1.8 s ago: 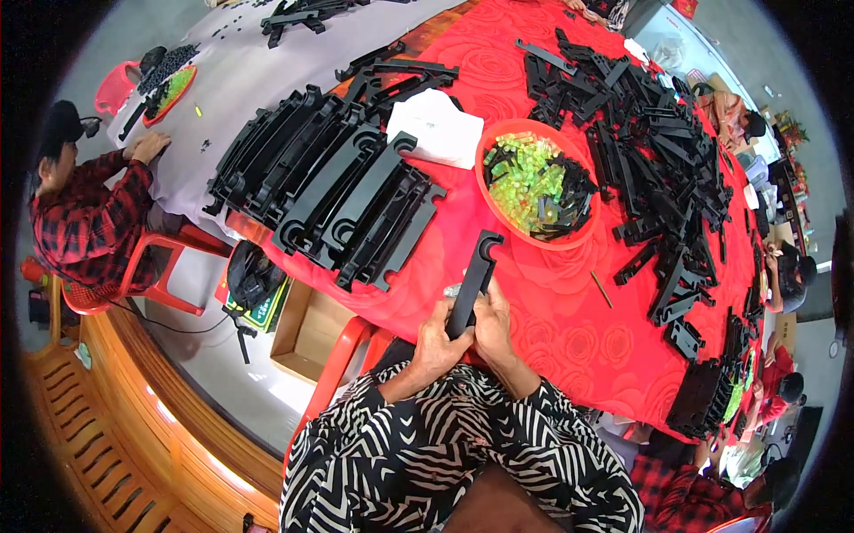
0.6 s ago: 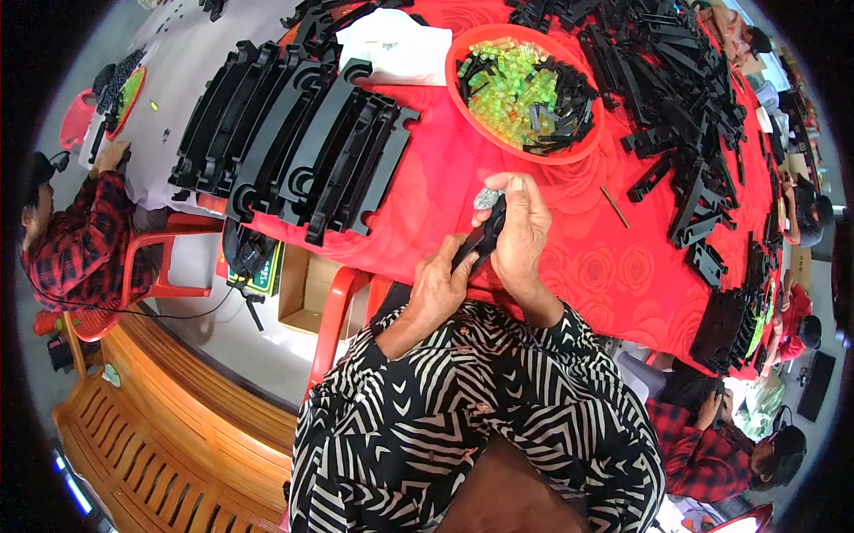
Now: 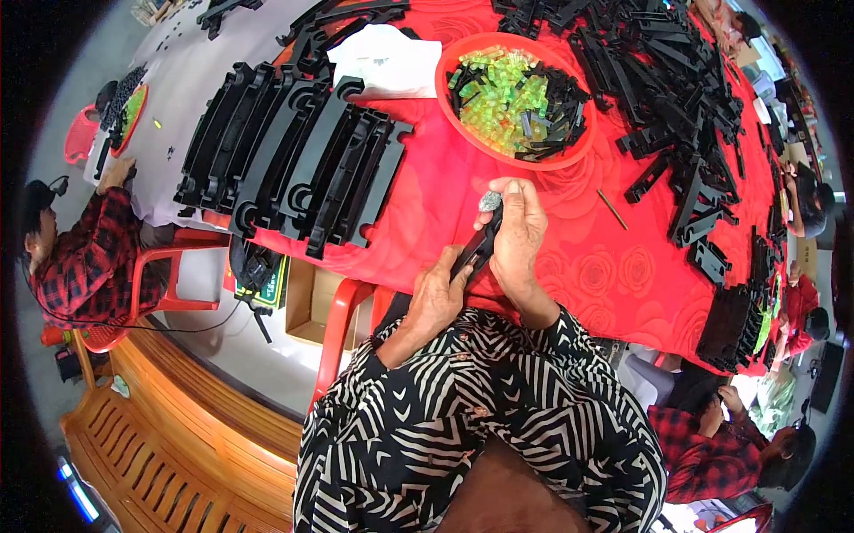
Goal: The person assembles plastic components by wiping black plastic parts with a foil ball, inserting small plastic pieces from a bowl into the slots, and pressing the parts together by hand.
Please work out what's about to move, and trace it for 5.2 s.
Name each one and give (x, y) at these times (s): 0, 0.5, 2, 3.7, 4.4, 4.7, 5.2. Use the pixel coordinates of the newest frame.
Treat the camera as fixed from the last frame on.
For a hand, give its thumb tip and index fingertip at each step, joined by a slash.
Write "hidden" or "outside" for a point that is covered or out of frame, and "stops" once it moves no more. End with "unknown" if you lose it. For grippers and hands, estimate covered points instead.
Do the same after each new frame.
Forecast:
long black plastic housing with hooked end: (479, 245) (477, 244) (472, 269) (467, 261) (476, 260) (479, 275) (483, 263)
thin metal rod: (612, 211) (612, 211) (612, 211) hidden hidden (565, 229) (517, 247)
left hand: (468, 267)/(462, 250) (464, 269)/(458, 247) (444, 305)/(496, 291) (461, 278)/(452, 279) (457, 268)/(445, 260) (471, 297)/(455, 263) (464, 273)/(461, 266)
right hand: (515, 183)/(496, 188) (510, 184)/(491, 187) (505, 177)/(495, 171) (586, 196)/(591, 180) (604, 196)/(609, 193) (593, 195)/(585, 182) (560, 202)/(553, 185)

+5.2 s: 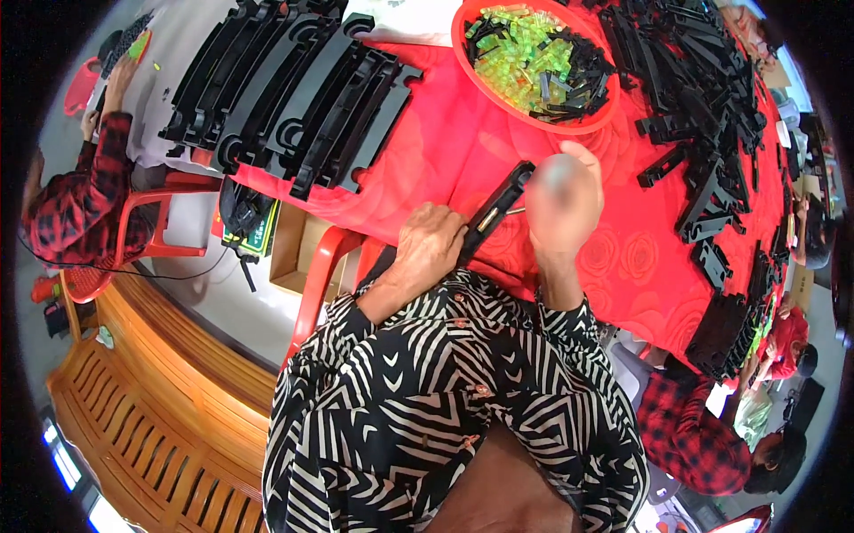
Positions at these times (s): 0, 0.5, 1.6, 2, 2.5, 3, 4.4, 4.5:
long black plastic housing with hooked end: (483, 223) (490, 212) (488, 207) (498, 205) (489, 216) (487, 219) (434, 189) (434, 187)
thin metal rod: (523, 209) hidden hidden hidden (586, 203) hidden hidden hidden
left hand: (462, 231)/(459, 223) (482, 239)/(484, 223) (485, 232)/(491, 220) (480, 234)/(488, 222) (474, 226)/(470, 205) (479, 257)/(467, 219) (410, 209)/(408, 184) (410, 206)/(411, 180)
right hand: (576, 168)/(571, 149) (527, 194)/(513, 178) (518, 209)/(505, 193) (514, 209)/(502, 195) (629, 192)/(627, 172) (578, 174)/(592, 162) (574, 180)/(580, 169) (573, 182)/(578, 170)

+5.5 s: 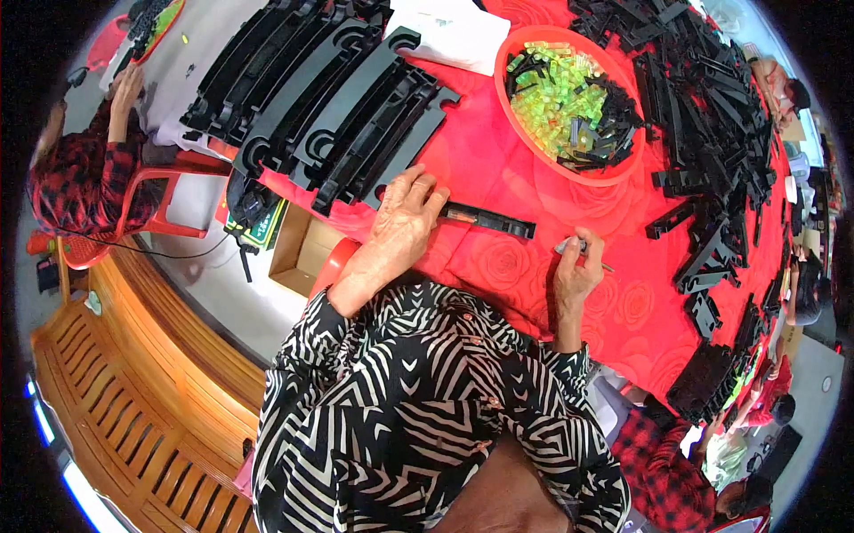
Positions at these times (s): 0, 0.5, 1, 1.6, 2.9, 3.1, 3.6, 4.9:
long black plastic housing with hooked end: (462, 213) (462, 216) (460, 215) (452, 220) (441, 230) (449, 229) (452, 232) (458, 235)
thin metal rod: (596, 263) (595, 263) (589, 258) (581, 253) (481, 237) hidden hidden hidden
left hand: (426, 218)/(441, 190) (416, 222)/(423, 190) (414, 220)/(421, 193) (410, 225)/(413, 202) (416, 255)/(409, 215) (426, 251)/(424, 213) (427, 254)/(419, 231) (445, 254)/(446, 253)
right hand: (577, 240)/(580, 230) (576, 246)/(581, 235) (580, 265)/(588, 250) (598, 242)/(595, 232) (540, 213)/(521, 191) (579, 231)/(572, 210) (607, 225)/(621, 214) (575, 125)/(582, 122)

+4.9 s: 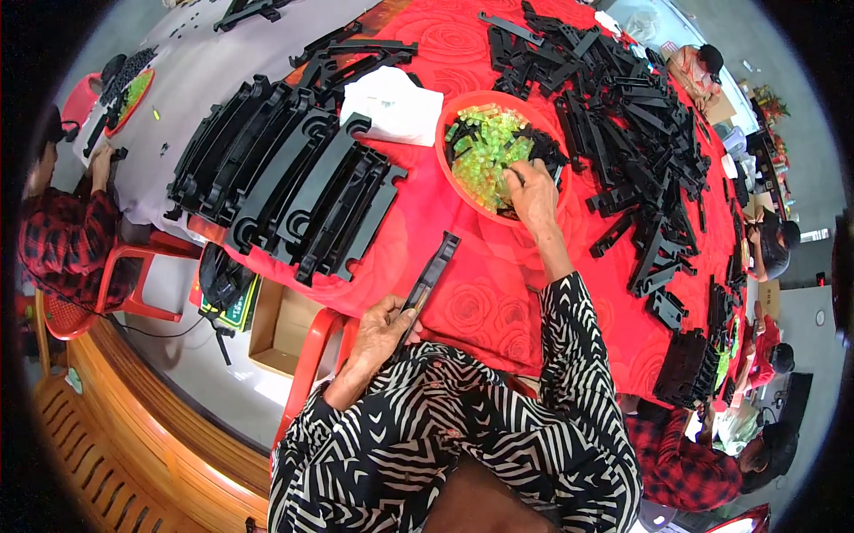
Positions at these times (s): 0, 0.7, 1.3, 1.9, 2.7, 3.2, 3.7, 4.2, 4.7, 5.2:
long black plastic housing with hooked end: (422, 292) (424, 292) (401, 277) (425, 275) (437, 292) (433, 291) (435, 291) (437, 286) (451, 297) (449, 297)
small black plastic insert strip: hidden (518, 187) (491, 232) (461, 281) (437, 288) (432, 289) (432, 294) (437, 286) (452, 298) (449, 305)
left hand: (413, 310)/(414, 310) (415, 308)/(414, 310) (426, 308)/(412, 298) (419, 305)/(426, 293) (432, 317)/(440, 307) (428, 315)/(437, 307) (431, 307)/(438, 307) (431, 306)/(436, 300) (442, 316)/(446, 313) (439, 316)/(435, 312)
right hand: (508, 176)/(514, 172) (531, 184)/(519, 185) (439, 295)/(437, 293) (476, 273)/(475, 268) (445, 272)/(448, 272) (440, 277)/(444, 277) (437, 281)/(445, 282) (476, 267)/(489, 243) (487, 255)/(503, 231) (459, 298)/(467, 289)

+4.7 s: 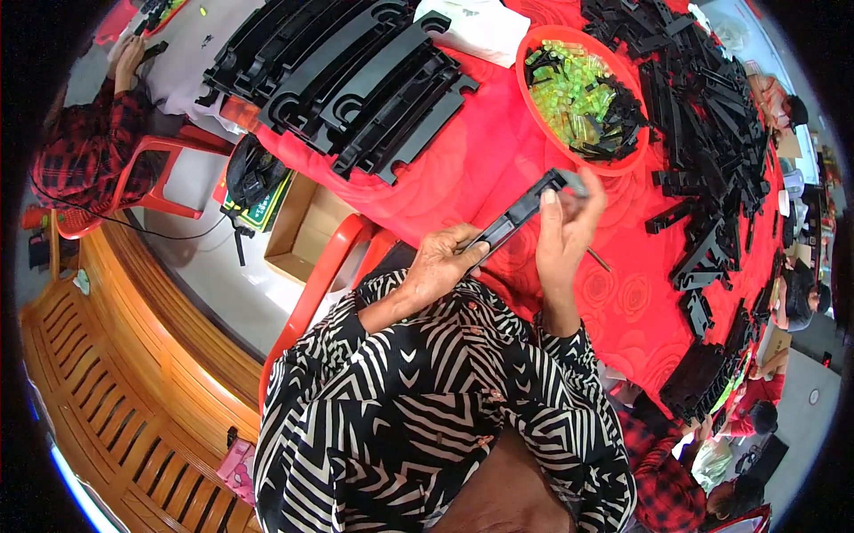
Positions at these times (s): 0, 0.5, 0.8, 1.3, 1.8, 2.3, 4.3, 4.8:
small black plastic insert strip: (500, 231) (496, 236) (492, 237) (539, 209) (519, 211) (507, 233) (489, 237) (493, 239)
right hand: (553, 192)/(574, 171) (511, 231)/(522, 223) (506, 231)/(516, 226) (560, 202)/(561, 206) (537, 199)/(543, 200) (531, 217)/(536, 215) (502, 219)/(509, 220) (508, 226)/(514, 225)

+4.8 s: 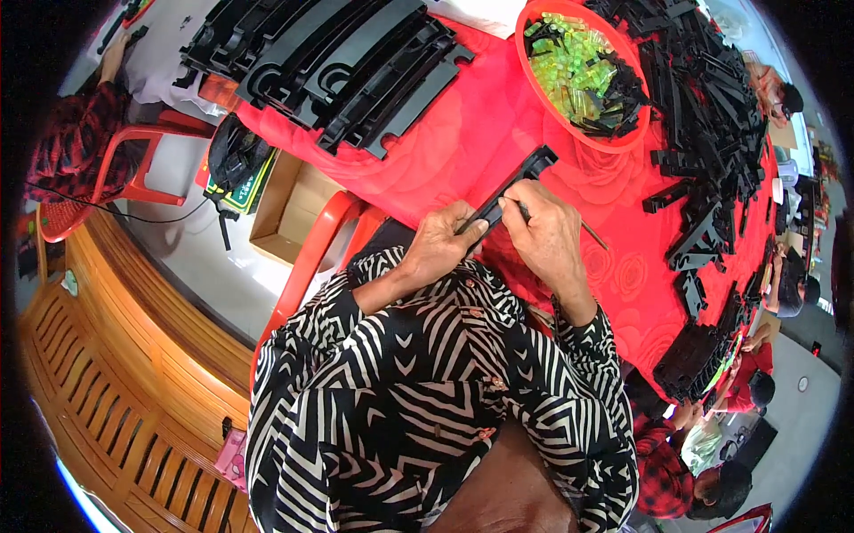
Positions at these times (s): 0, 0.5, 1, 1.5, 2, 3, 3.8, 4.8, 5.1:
long black plastic housing with hooked end: (494, 211) (504, 214) (526, 232) (528, 236) (530, 239) (537, 227) (532, 220) (537, 209) (537, 202)
small black plastic insert strip: (492, 215) (506, 218) (521, 238) (521, 239) (523, 241) (529, 231) (528, 223) hidden hidden
left hand: (484, 225)/(478, 233) (491, 230)/(485, 235) (497, 247)/(495, 249) (500, 247)/(498, 251) (509, 250)/(498, 259) (518, 237)/(503, 233) (526, 226)/(505, 227) (535, 211)/(515, 228) (530, 207)/(508, 225)
right hand: (509, 201)/(516, 201) (585, 183)/(594, 171) (611, 156)/(579, 176) (604, 164)/(584, 177) (605, 167)/(583, 179) (608, 159)/(590, 167) (604, 151)/(583, 159) (602, 142)/(585, 147) (590, 141)/(576, 145)

